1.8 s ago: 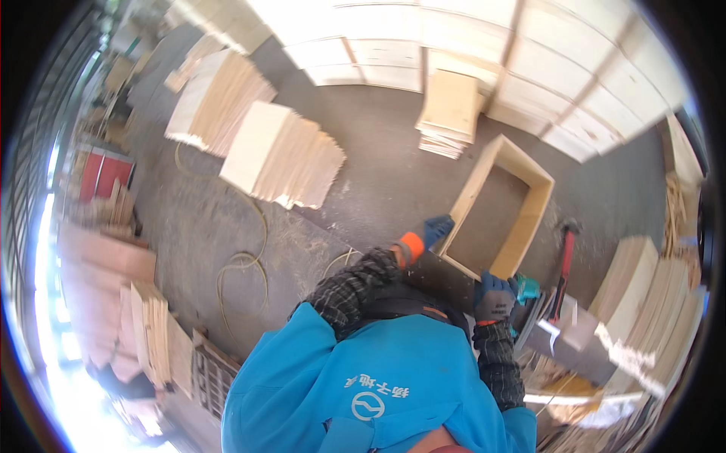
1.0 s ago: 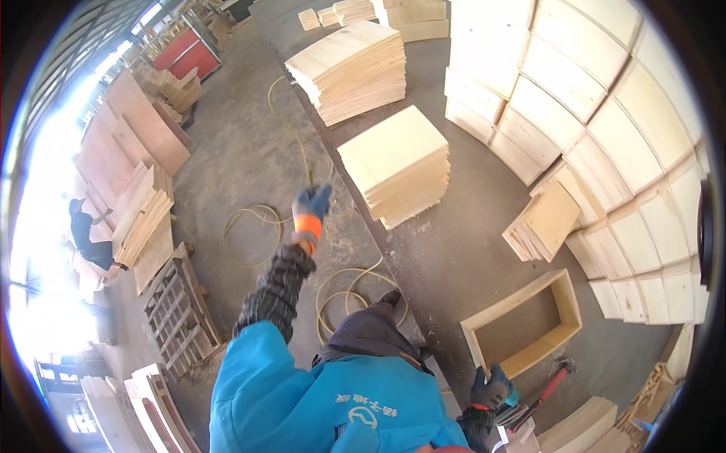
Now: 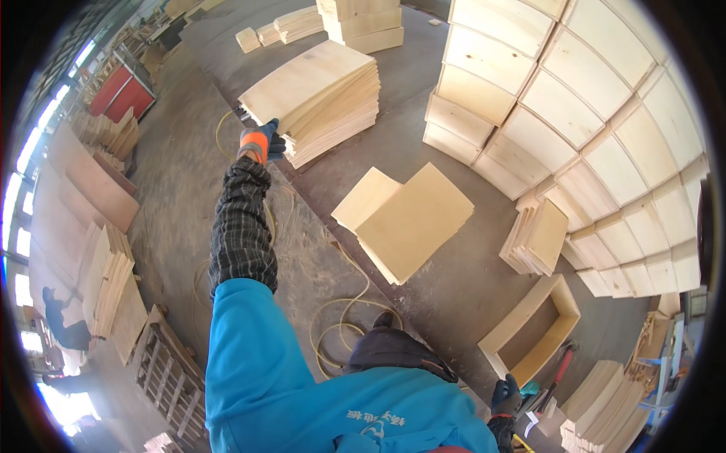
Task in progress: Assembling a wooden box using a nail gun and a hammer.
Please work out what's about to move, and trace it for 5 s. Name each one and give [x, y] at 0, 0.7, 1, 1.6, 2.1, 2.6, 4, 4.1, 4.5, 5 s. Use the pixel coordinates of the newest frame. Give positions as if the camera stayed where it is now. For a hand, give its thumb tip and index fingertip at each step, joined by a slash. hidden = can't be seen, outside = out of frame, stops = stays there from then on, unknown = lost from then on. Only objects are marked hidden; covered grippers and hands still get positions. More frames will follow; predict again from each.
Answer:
open wooden box frame: [530, 333] [529, 326] [544, 323] [544, 323] [544, 323] [544, 323] [544, 323] [544, 323] [544, 323] hidden
plywood panel with a dark knot: [306, 82] [309, 81] [576, 188] [598, 344] [580, 370] [552, 346] [579, 353] [578, 332] [565, 340] [549, 336]
left hand: [280, 116]/[281, 134] [256, 96]/[265, 115] [362, 222]/[382, 245] [511, 370]/[512, 356] [525, 356]/[528, 337] [531, 314]/[534, 300] [503, 353]/[516, 336] [516, 355]/[523, 339] [525, 366]/[526, 366] [466, 359]/[465, 343]
right hand: [504, 382]/[511, 376] [501, 384]/[508, 378] [515, 367]/[529, 353] [537, 377]/[561, 357] [518, 400]/[544, 377] [528, 382]/[528, 376] [533, 394]/[557, 381] [538, 394]/[565, 379] [535, 365]/[537, 355] [528, 367]/[534, 357]

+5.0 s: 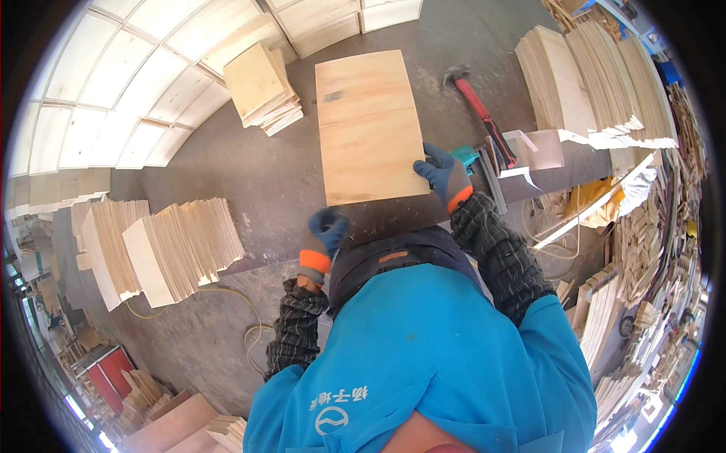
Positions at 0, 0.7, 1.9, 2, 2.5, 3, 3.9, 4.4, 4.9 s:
plywood panel with a dark knot: [370, 127] [372, 129] [377, 112] stops
teal pneumatic nail gun: [472, 168] [472, 168] [472, 168] [472, 168] [472, 168] [468, 170] [471, 185] [469, 185] [501, 196]
left hand: [357, 229]/[350, 214] [354, 204]/[332, 180] [355, 181]/[344, 159] [356, 187]/[347, 165] [407, 176]/[407, 156] stops
right hand: [416, 164]/[417, 145] [431, 195]/[431, 167] [436, 170]/[433, 150] [437, 170]/[434, 151] [442, 172]/[436, 152] [463, 195]/[482, 166] [467, 208]/[464, 200] [465, 206]/[462, 192] [498, 221]/[493, 218]

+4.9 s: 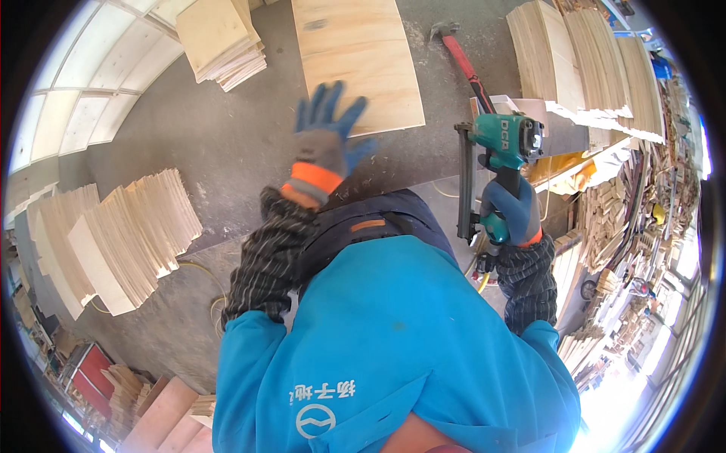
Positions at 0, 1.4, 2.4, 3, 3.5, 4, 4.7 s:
teal pneumatic nail gun: [499, 164] [416, 149] [408, 155] [428, 150] [450, 144] [449, 143] [467, 137]
left hand: [369, 138]/[369, 106] [368, 146]/[362, 127] stops
right hand: [494, 190]/[487, 185] [420, 184]/[415, 167] [409, 188]/[404, 168] [429, 180]/[421, 159] [446, 173]/[438, 154] [448, 170]/[438, 153] [465, 162]/[455, 146]

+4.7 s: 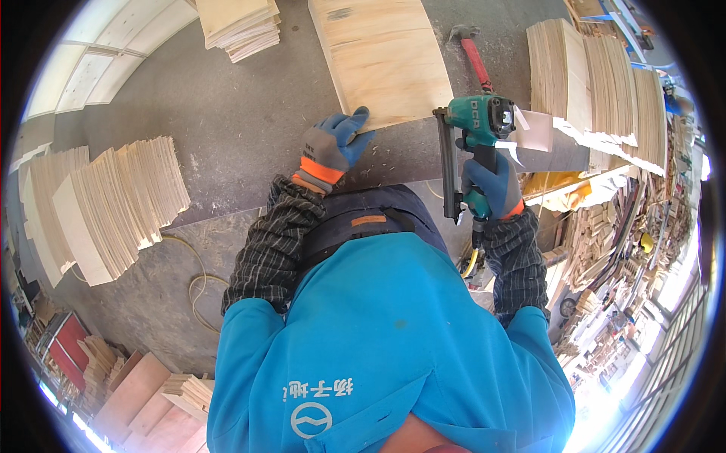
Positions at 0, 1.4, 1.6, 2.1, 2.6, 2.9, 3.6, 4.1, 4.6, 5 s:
open wooden box frame: [369, 62] [373, 45] [375, 52] [379, 88] hidden hidden hidden hidden hidden hidden
plywood panel with a dark knot: [383, 59] [383, 40] [388, 48] [381, 73] [379, 84] [379, 84] [378, 81] [373, 85] [365, 86] [367, 85]
teal pneumatic nail gun: [476, 140] [486, 152] [486, 152] [486, 152] [487, 144] [469, 142] [508, 158] [533, 149] [519, 143] [530, 144]
left hand: [370, 136]/[366, 113] [355, 99]/[333, 86] [325, 87]/[312, 73] [335, 49]/[316, 38] [412, 126]/[413, 84] [441, 119]/[456, 95] [435, 114]/[448, 101] [440, 110]/[463, 87] stops
right hand: [471, 165]/[462, 147] [422, 114]/[434, 101] [390, 156]/[402, 130] [366, 132]/[380, 120] [450, 144]/[454, 135] [432, 169]/[459, 145] [471, 173]/[472, 161] [499, 164]/[483, 157] [494, 160]/[483, 160] [506, 165]/[492, 162]

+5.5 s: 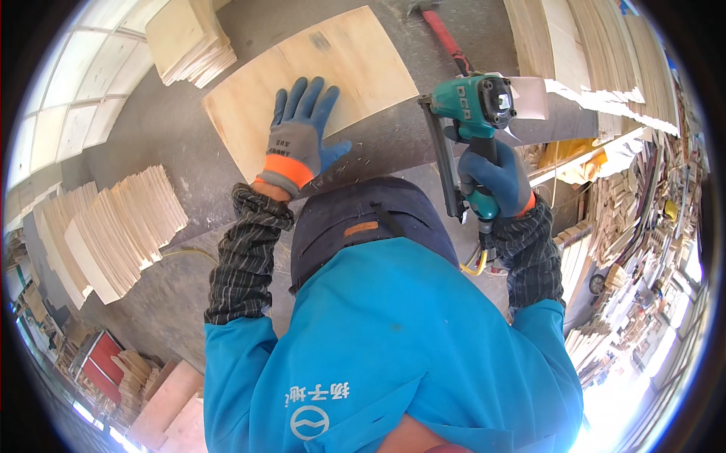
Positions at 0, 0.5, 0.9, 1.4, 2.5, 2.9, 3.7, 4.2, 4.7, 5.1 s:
plywood panel with a dark knot: [311, 91] [306, 95] [306, 91] [304, 97] [299, 104] [299, 103] [301, 102] [303, 101] stops
teal pneumatic nail gun: [472, 129] [444, 123] [448, 136] [392, 177] [393, 154] [392, 153] [416, 138] [431, 132] [450, 125] [456, 123]
left hand: [347, 139]/[341, 86] [339, 130]/[336, 95] [324, 139]/[329, 101] [323, 140]/[331, 104] [324, 134]/[331, 102] [325, 137]/[332, 103] stops
right hand: [476, 163]/[472, 172] [444, 152]/[441, 161] [445, 167]/[442, 166] [390, 217]/[392, 198] [384, 189]/[381, 174] [382, 189]/[379, 174] [407, 169]/[405, 174] [424, 161]/[413, 146] [446, 152]/[445, 167] [454, 148]/[442, 147]

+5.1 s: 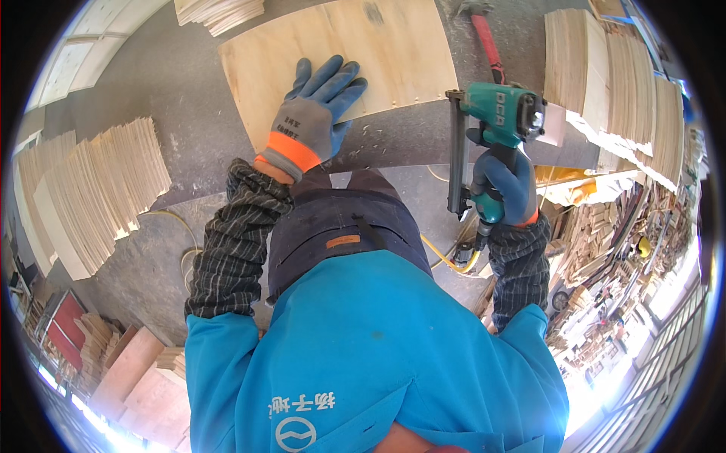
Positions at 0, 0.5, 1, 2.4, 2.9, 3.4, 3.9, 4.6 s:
plywood panel with a dark knot: [340, 68] [359, 36] [358, 35] [356, 36] [359, 34] [360, 34] [359, 34] [364, 29]
teal pneumatic nail gun: [495, 136] [500, 141] [434, 111] [396, 113] [397, 118] [367, 120] [451, 138] [425, 128]
left hand: [345, 118]/[366, 84] [378, 91]/[385, 54] [325, 103]/[330, 73] [329, 100]/[331, 72] [317, 104]/[323, 66] [315, 105]/[324, 65] [313, 107]/[328, 81] [275, 67]/[254, 54]
right hand: [493, 161]/[477, 156] [498, 170]/[487, 177] [430, 145]/[415, 136] [390, 151]/[378, 131] [388, 159]/[376, 133] [357, 160]/[347, 140] [438, 170]/[444, 158] [496, 78]/[513, 67]

